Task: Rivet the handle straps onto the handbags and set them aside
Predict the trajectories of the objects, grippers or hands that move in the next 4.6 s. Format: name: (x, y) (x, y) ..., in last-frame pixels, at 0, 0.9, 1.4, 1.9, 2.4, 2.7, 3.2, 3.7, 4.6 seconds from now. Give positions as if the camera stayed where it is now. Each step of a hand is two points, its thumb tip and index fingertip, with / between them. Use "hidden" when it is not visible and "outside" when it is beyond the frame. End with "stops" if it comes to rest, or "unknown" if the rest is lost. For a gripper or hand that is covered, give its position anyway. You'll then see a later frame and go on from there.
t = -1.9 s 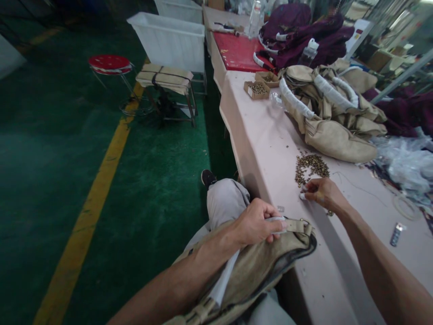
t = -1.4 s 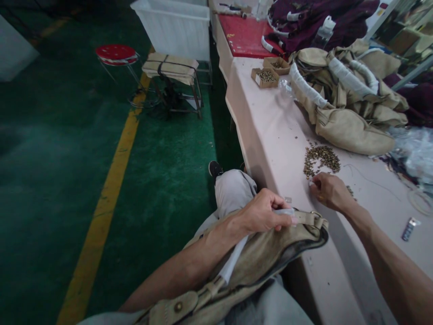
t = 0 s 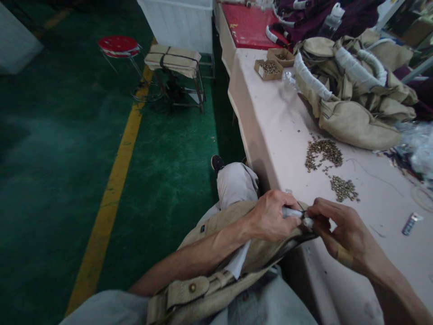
beige handbag with white-wrapped handle: (249, 257) (249, 261) (268, 251) (312, 243) (284, 243) (281, 251) (276, 261) (277, 262) (268, 270)
small brass rivet cap: hidden hidden hidden hidden (354, 194) (357, 198) (340, 203) (342, 204) hidden
left hand: (298, 222)/(301, 220) (290, 221)/(296, 214) (327, 213)/(298, 225) (344, 200)/(322, 209) (330, 196)/(322, 199) (335, 204)/(328, 201) (332, 212)/(332, 206) (334, 218)/(336, 215) (323, 222)/(317, 210)
right hand: (316, 224)/(312, 227) (313, 229)/(310, 225) (324, 231)/(327, 230) (370, 201)/(368, 195) (358, 197)/(354, 196) (364, 209)/(361, 204) (347, 214)/(348, 214) (347, 216)/(349, 213) (343, 221)/(329, 219)

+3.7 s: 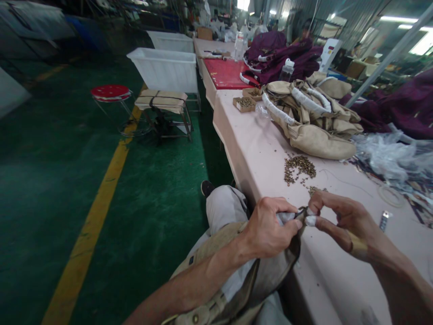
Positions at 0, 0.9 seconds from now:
beige handbag with white-wrapped handle: (260, 275) (251, 282)
left hand: (302, 225)/(304, 222) (292, 229)/(286, 219)
right hand: (312, 221)/(314, 219) (305, 225)/(297, 226)

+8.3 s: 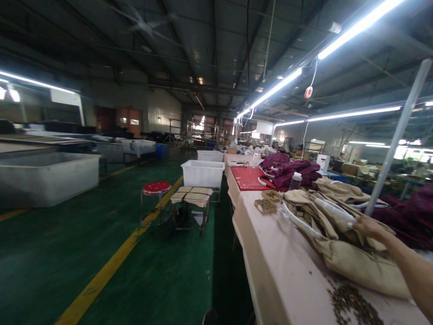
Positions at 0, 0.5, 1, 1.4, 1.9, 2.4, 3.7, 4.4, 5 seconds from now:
beige handbag with white-wrapped handle: hidden (380, 200) outside outside hidden outside outside outside outside

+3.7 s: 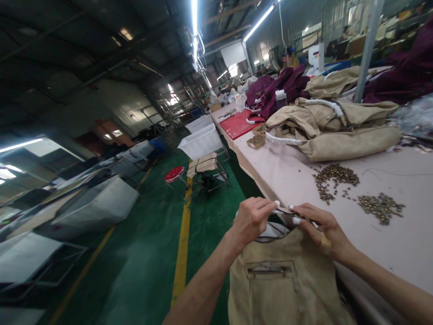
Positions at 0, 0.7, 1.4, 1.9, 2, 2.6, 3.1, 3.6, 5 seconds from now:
beige handbag with white-wrapped handle: (281, 284) (277, 263) (274, 235) (283, 248) (280, 268) (285, 263) (281, 263) (278, 250) (257, 236)
left hand: (271, 211)/(279, 207) (260, 214)/(268, 210) (276, 230)/(279, 221) (284, 231)/(285, 230) (290, 234)/(290, 235) (289, 214)/(289, 219) (289, 216)/(290, 221) (287, 218)/(288, 223) (286, 223)/(287, 224)

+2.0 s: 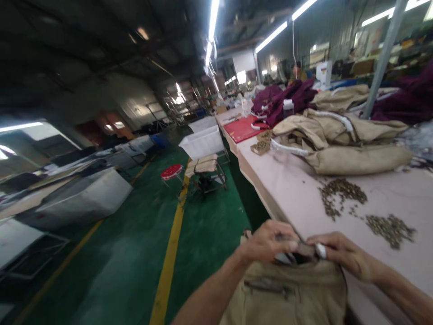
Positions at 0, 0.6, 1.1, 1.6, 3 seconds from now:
beige handbag with white-wrapped handle: (288, 293) (293, 288) (288, 286) (285, 270) (261, 252)
left hand: (302, 254)/(300, 254) (299, 231)/(298, 236) (299, 233)/(299, 238) (296, 235)/(297, 240) (296, 241)/(294, 240)
right hand: (322, 253)/(312, 260) (334, 220)/(328, 223) (346, 217)/(340, 215) (345, 223)/(342, 227) (345, 230)/(343, 233)

